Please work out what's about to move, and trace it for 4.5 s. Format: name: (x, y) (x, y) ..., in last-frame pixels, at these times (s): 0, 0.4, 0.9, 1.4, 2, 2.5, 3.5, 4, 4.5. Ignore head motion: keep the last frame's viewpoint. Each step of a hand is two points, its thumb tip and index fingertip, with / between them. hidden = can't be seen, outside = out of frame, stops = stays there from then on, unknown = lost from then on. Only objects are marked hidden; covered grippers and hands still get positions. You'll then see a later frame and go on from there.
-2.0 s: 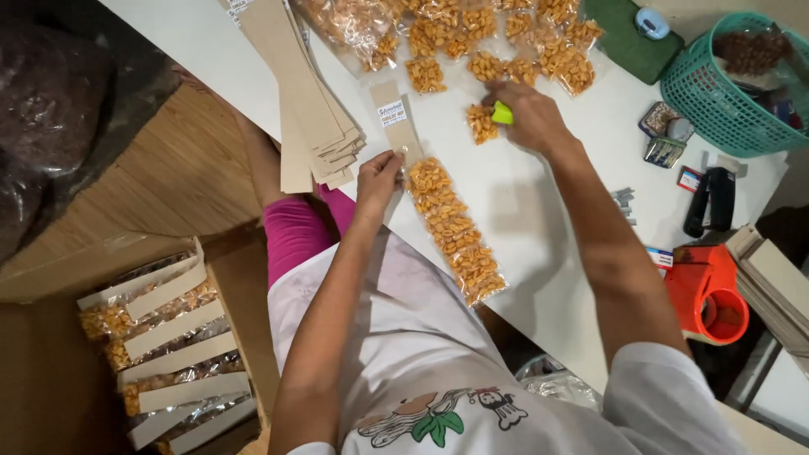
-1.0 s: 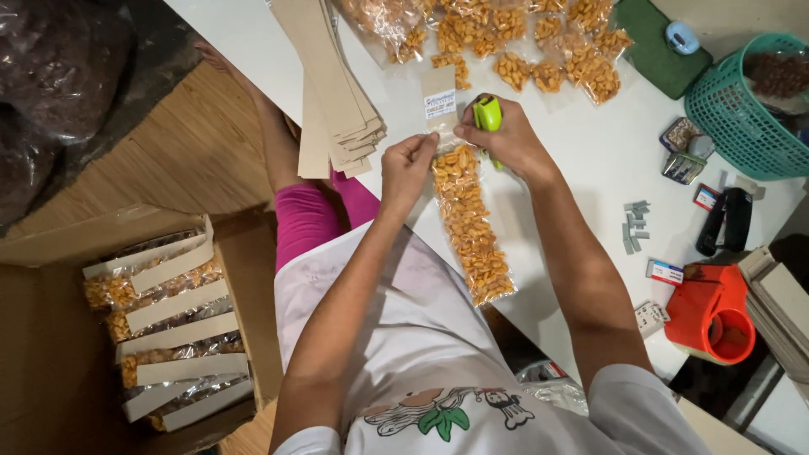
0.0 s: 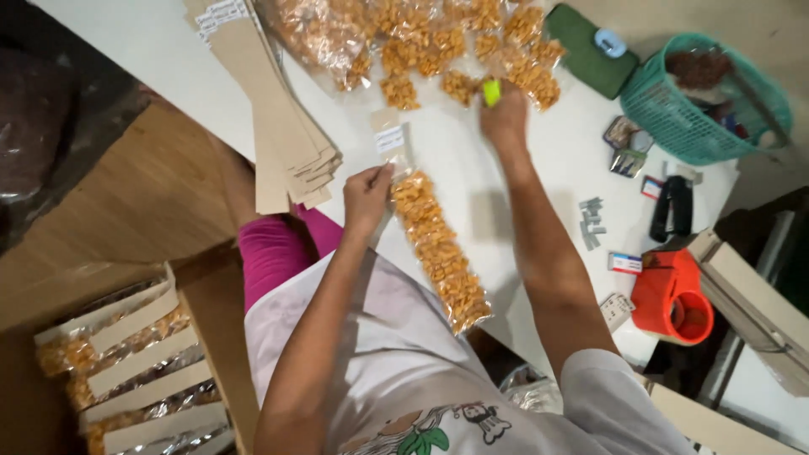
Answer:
lime green stapler: (492, 92) (501, 147) (454, 135) (464, 121) (464, 124) (503, 197) (504, 197) (459, 87) outside
cardboard strip with snack packets: (427, 227) (428, 230) (435, 228) (442, 231) (434, 224) (422, 217) (30, 338) hidden hidden
small clear snack packet: hidden (470, 151) (418, 182) (435, 187) (424, 183) (394, 170) hidden hidden hidden
large clear plastic bag: (322, 35) (322, 35) (322, 35) (322, 35) (322, 35) (322, 35) (322, 35) (322, 35) outside
left hand: (390, 165)/(389, 190) (386, 170)/(384, 165) (402, 165)/(407, 157) (421, 161)/(428, 170) (402, 159)/(406, 175) (369, 163)/(372, 175) outside/(22, 383) (282, 138)/(255, 142) (274, 143)/(269, 138)
right hand: (482, 93)/(493, 89) (491, 155)/(489, 140) (424, 157)/(427, 134) (473, 76)/(451, 102) (473, 84)/(464, 94) (522, 162)/(497, 168) (515, 163)/(501, 169) (435, 101)/(439, 81) (362, 6)/outside

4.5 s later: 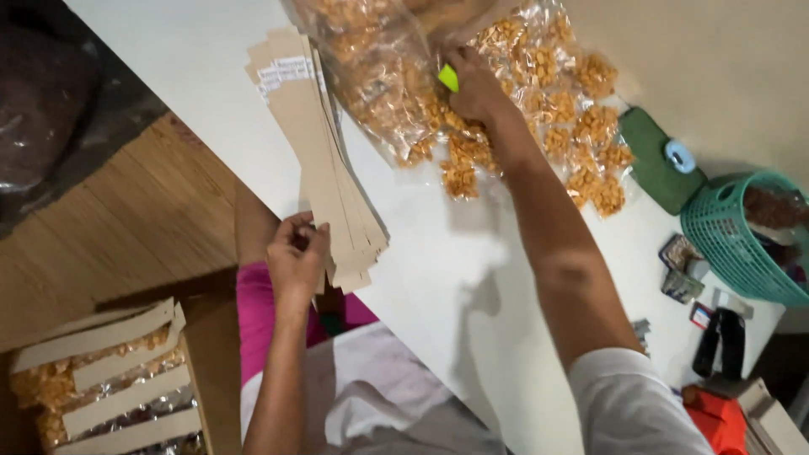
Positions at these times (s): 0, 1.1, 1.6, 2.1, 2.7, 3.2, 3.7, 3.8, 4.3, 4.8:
lime green stapler: (449, 78) (480, 260) (507, 325) (510, 346) (501, 335) (520, 323) (540, 327) (533, 303) (581, 264) (526, 320)
long labelled cardboard strip: (324, 164) (351, 212) (384, 211) (232, 225) (427, 243) (461, 239) (553, 278) (546, 265) (441, 215) (456, 226)
large clear plastic bag: (386, 70) (395, 160) hidden hidden hidden hidden hidden hidden hidden hidden
small clear snack packet: hidden (461, 291) (458, 349) (466, 353) (447, 370) (466, 356) (499, 370) (498, 357) (457, 331) (473, 344)
small clear snack packet: hidden hidden hidden hidden hidden hidden (587, 379) (587, 379) (549, 298) (477, 338)
left hand: (321, 227)/(316, 219) (372, 297)/(368, 280) (390, 270)/(375, 259) (284, 269)/(289, 266) (434, 319)/(428, 300) (458, 331)/(458, 320) (489, 351)/(490, 348) (492, 348)/(488, 353) (448, 311)/(447, 298) (451, 309)/(454, 297)
right hand: (437, 88)/(439, 47) (476, 274)/(477, 257) (474, 347)/(476, 330) (477, 365)/(479, 350) (456, 349)/(465, 328) (474, 329)/(488, 305) (581, 295)/(535, 263) (577, 285)/(563, 249) (556, 270)/(583, 266) (488, 338)/(503, 304)

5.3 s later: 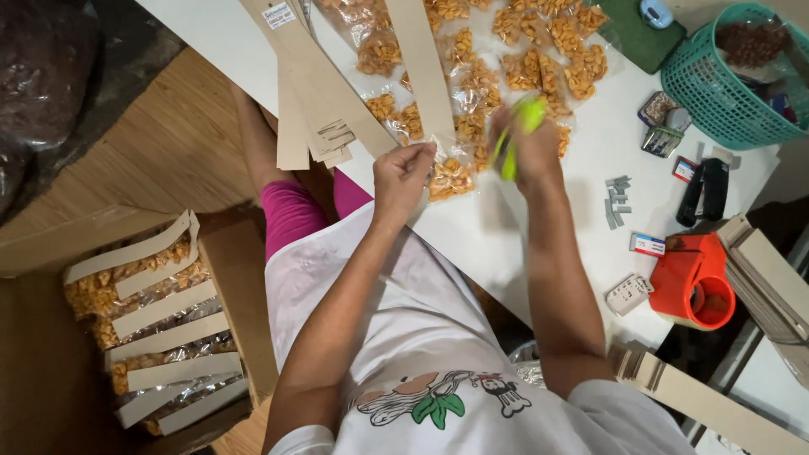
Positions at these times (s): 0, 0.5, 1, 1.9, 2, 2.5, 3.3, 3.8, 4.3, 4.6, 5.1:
lime green stapler: (518, 130) (482, 117) (559, 142) (479, 165) (503, 140) (493, 119) (576, 118) (478, 155) (506, 126) (471, 116) (505, 113)
long labelled cardboard strip: (421, 66) (468, 75) (424, 82) (413, 81) (425, 82) (462, 88) (407, 96) (413, 99) (422, 105) (442, 108) (426, 115)
small clear snack packet: (451, 190) (453, 203) (455, 216) (442, 210) (443, 211) (447, 216) (453, 224) (454, 225) (455, 226) (459, 227) (461, 232)
small clear snack packet: (449, 172) (464, 178) (454, 198) hidden hidden hidden hidden hidden hidden hidden hidden
small clear snack packet: hidden (534, 168) (527, 164) (439, 178) (444, 183) (462, 183) (443, 187) hidden hidden hidden hidden
small clear snack packet: (552, 140) (552, 140) (552, 140) (552, 140) (552, 140) (552, 140) (543, 135) (440, 173) (444, 177) (455, 181) (447, 180)
small clear snack packet: hidden hidden (510, 128) (510, 128) (510, 128) (510, 128) (510, 128) (510, 128) (510, 128) (510, 128) (497, 150)
left hand: (432, 149)/(437, 151) (448, 157)/(451, 174) (432, 172)/(433, 159) (421, 157)/(426, 159) (428, 160)/(432, 161) (450, 159)/(451, 173) (423, 160)/(424, 160) (413, 161)/(421, 156) (425, 160)/(433, 164) (437, 162)/(439, 186) (429, 161)/(435, 162)
right hand: (498, 110)/(499, 124) (496, 61)/(469, 70) (532, 142)/(549, 151) (447, 187)/(460, 175) (462, 143)/(477, 140) (518, 68)/(516, 69) (555, 127)/(584, 126) (450, 174)/(462, 167) (474, 113)/(482, 124) (477, 67)/(460, 97) (479, 121)/(485, 108)

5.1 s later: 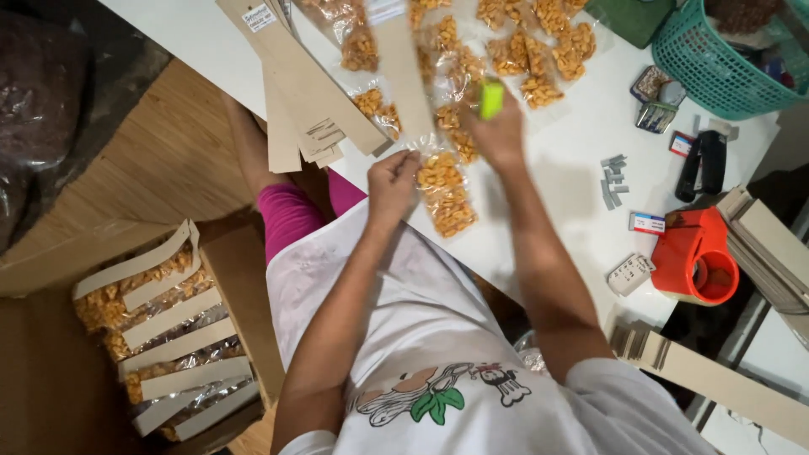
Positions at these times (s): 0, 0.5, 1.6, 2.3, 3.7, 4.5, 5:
lime green stapler: (492, 100) (522, 129) (460, 99) (495, 134) (469, 104) (562, 94) (463, 103)
long labelled cardboard strip: (412, 107) (402, 112) (436, 112) (404, 120) (450, 123) (414, 125) (422, 127)
small clear snack packet: (455, 224) (448, 227) (454, 234) (449, 241) (457, 241) (464, 250) (466, 250)
small clear snack packet: (483, 139) (473, 160) (443, 173) (427, 173) hidden hidden hidden
small clear snack packet: (464, 145) (464, 145) (464, 145) (464, 145) (450, 171) (435, 170) hidden
small clear snack packet: hidden hidden hidden hidden hidden (528, 94) (431, 161)
left hand: (418, 154)/(424, 155) (402, 150)/(403, 141) (423, 156)/(436, 156) (402, 149)/(408, 149) (440, 143)/(450, 146) (406, 139)/(404, 132) (415, 131)/(420, 133)
right hand: (466, 110)/(471, 96) (485, 151)/(485, 131) (457, 59)/(435, 66) (486, 144)/(495, 141) (487, 41)/(465, 72) (532, 99)/(544, 89) (436, 121)/(437, 108)

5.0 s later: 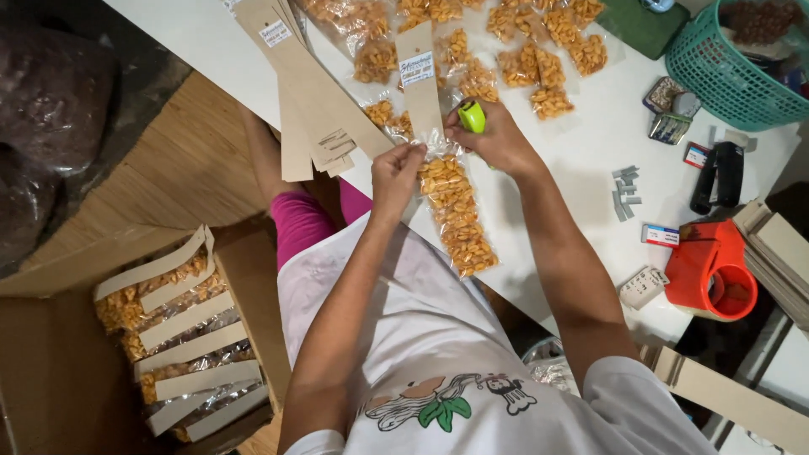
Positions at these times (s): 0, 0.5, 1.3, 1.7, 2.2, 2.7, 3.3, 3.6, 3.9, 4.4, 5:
lime green stapler: (473, 118) (483, 108) (558, 130) (543, 132) (487, 128) (490, 115) (557, 76) (556, 116) (475, 183) (523, 107) (475, 97)
long labelled cardboard strip: (432, 142) (444, 147) (436, 165) (442, 167) (449, 166) (469, 167) (449, 178) (453, 177) (455, 180) (462, 182) (467, 189)
small clear snack packet: (475, 263) (477, 264) (486, 277) (489, 280) (491, 279) (488, 279) (497, 284) (498, 280) (501, 284) (499, 284) (506, 290)
small clear snack packet: (441, 174) (455, 178) (449, 184) (452, 187) hidden hidden hidden hidden hidden hidden hidden
small clear snack packet: (550, 101) (550, 101) (549, 103) (513, 185) (454, 172) (471, 175) (450, 176) (450, 171) hidden hidden hidden
small clear snack packet: hidden hidden hidden hidden hidden hidden hidden (536, 61) (447, 156) (455, 163) (461, 172)
left hand: (425, 146)/(430, 147) (434, 152)/(440, 170) (424, 158)/(426, 152) (430, 155)/(432, 144) (433, 146)/(440, 149) (460, 149)/(467, 160) (428, 148)/(425, 172) (432, 141)/(436, 146) (423, 147)/(431, 140) (436, 140)/(435, 166) (441, 150)/(451, 160)
right hand: (447, 136)/(447, 123) (497, 61)/(472, 84) (566, 145)/(569, 121) (504, 160)/(508, 135) (456, 144)/(457, 128) (506, 56)/(483, 82) (556, 87)/(566, 81) (534, 112)/(537, 100) (464, 173)/(465, 173) (534, 67)/(512, 83) (475, 54)/(464, 88)

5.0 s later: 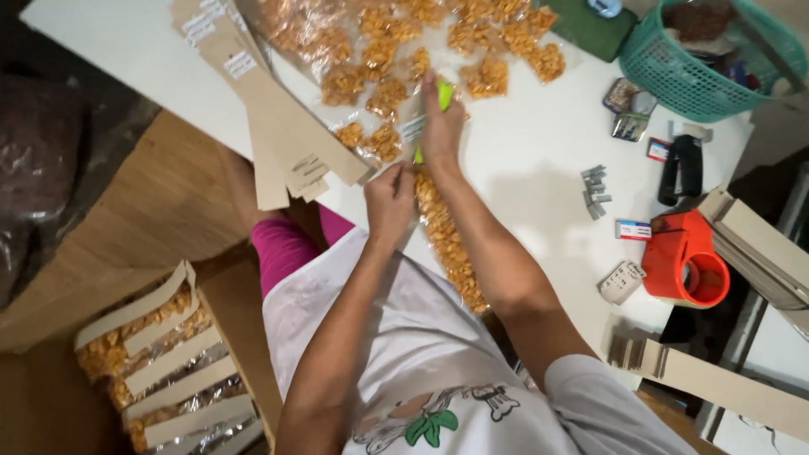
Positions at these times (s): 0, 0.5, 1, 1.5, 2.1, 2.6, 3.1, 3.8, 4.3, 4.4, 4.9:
lime green stapler: (434, 114) (478, 77) (446, 126) (446, 126) (437, 110) (497, 143) (527, 170) (509, 179) stops
long labelled cardboard strip: (436, 202) (435, 211) (439, 216) (440, 213) (444, 220) (440, 212) (447, 195) (452, 212) stops
left hand: (408, 167)/(419, 175) (401, 166)/(404, 169) (404, 165)/(410, 162) (402, 160)/(410, 166) (415, 165)/(426, 167) (400, 160)/(407, 161) (459, 264)/(468, 255) (451, 267)/(462, 252) (455, 268)/(467, 260) (458, 269)/(466, 261) (457, 266)/(450, 266)
right hand: (428, 74)/(423, 106) (466, 79)/(484, 60) (423, 154)/(422, 136) (415, 146)/(421, 128) (421, 77)/(424, 107) (502, 100)/(491, 121) (543, 134)/(529, 153) (520, 154)/(515, 158) stops

